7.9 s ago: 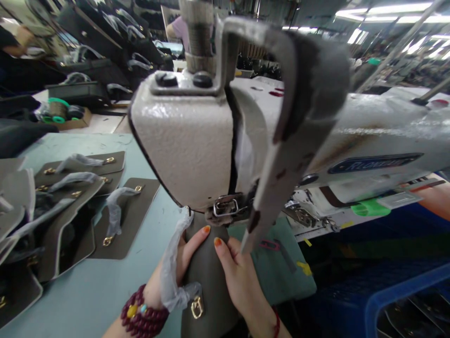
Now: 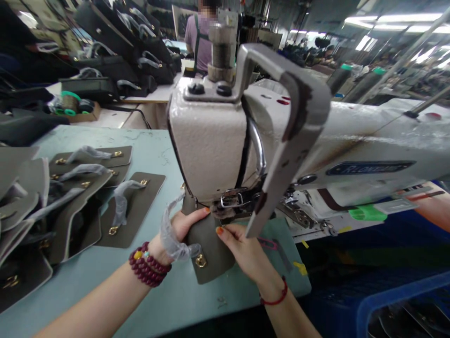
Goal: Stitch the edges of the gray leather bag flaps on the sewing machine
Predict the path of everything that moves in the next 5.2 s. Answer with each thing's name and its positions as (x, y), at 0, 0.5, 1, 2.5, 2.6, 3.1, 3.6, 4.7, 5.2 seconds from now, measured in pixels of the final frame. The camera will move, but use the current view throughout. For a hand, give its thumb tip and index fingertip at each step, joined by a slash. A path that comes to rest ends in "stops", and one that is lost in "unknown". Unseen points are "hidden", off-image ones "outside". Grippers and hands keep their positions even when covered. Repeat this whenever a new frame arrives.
gray leather bag flap with wrapped handle: (206, 237) (207, 233) (207, 230) (197, 220) (196, 222) (197, 226) (197, 225) (186, 211) (185, 208)
left hand: (212, 208)/(215, 203) (213, 216)/(208, 210) (217, 216)/(212, 208) unknown
right hand: (218, 226)/(218, 245) (227, 218)/(234, 233) (228, 217)/(231, 233) (216, 227)/(212, 242) (216, 231)/(212, 248) (217, 239)/(212, 257) (220, 236)/(215, 256) (218, 218)/(210, 230) (218, 227)/(211, 240)

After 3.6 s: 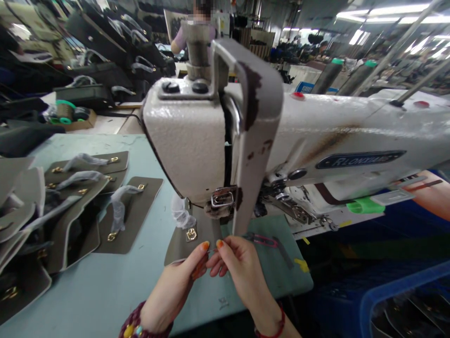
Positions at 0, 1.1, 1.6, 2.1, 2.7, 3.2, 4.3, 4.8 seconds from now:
gray leather bag flap with wrapped handle: (194, 227) (183, 214) (181, 210) (179, 223) (173, 225) (155, 245) (156, 236) (153, 234)
left hand: (208, 241)/(206, 263) (205, 216)/(201, 233) (204, 214)/(197, 236) (213, 235)/(206, 228) (192, 243)/(202, 210) (206, 238)/(202, 213) unknown
right hand: (217, 237)/(214, 257) (215, 218)/(208, 231) (215, 228)/(209, 241) (223, 230)/(217, 245) (208, 223)/(213, 243) (215, 218)/(218, 240) (217, 229)/(210, 252) (214, 214)/(206, 240)

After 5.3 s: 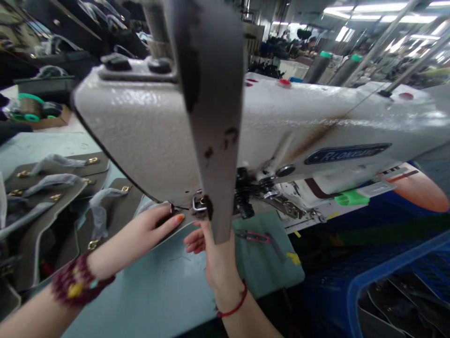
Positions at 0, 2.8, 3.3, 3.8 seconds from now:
gray leather bag flap with wrapped handle: (151, 225) (155, 266) (158, 272) (195, 285)
right hand: (201, 213)/(190, 225) (193, 222)/(190, 243) (194, 222)/(196, 243) (201, 223)/(212, 240)

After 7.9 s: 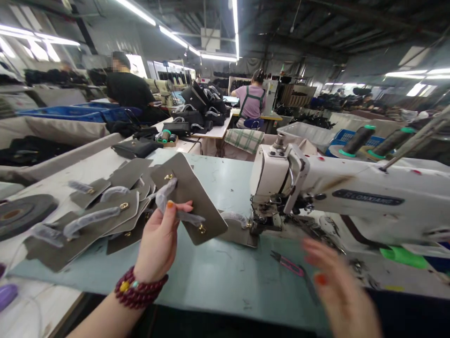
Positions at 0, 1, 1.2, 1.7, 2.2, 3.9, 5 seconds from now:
gray leather bag flap with wrapped handle: (187, 200) (224, 230) (232, 217) (239, 223) (239, 221) (238, 217) (221, 225)
left hand: (175, 204)/(185, 209) (236, 241)/(237, 242) (242, 224)/(240, 228) (252, 210)/(248, 210) (251, 214)/(250, 212) (250, 215)/(242, 223) unknown

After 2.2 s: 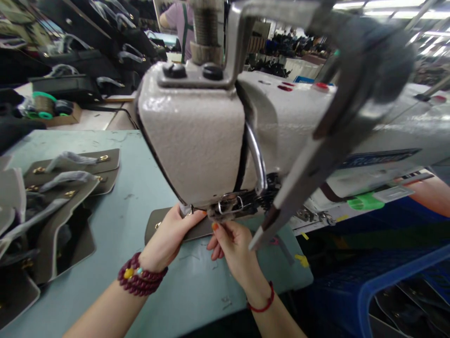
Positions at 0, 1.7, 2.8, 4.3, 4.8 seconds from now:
gray leather bag flap with wrapped handle: (197, 216) (194, 211) (169, 231) (180, 237) (180, 237)
pink thread snips: (273, 241) (273, 241) (273, 241) (186, 236) (173, 243)
left hand: (208, 208)/(208, 202) (206, 211)/(195, 227) unknown
right hand: (214, 222)/(212, 245) (214, 225)/(207, 238) (231, 235)/(227, 245) (192, 236)/(196, 243) (180, 249)/(184, 253)

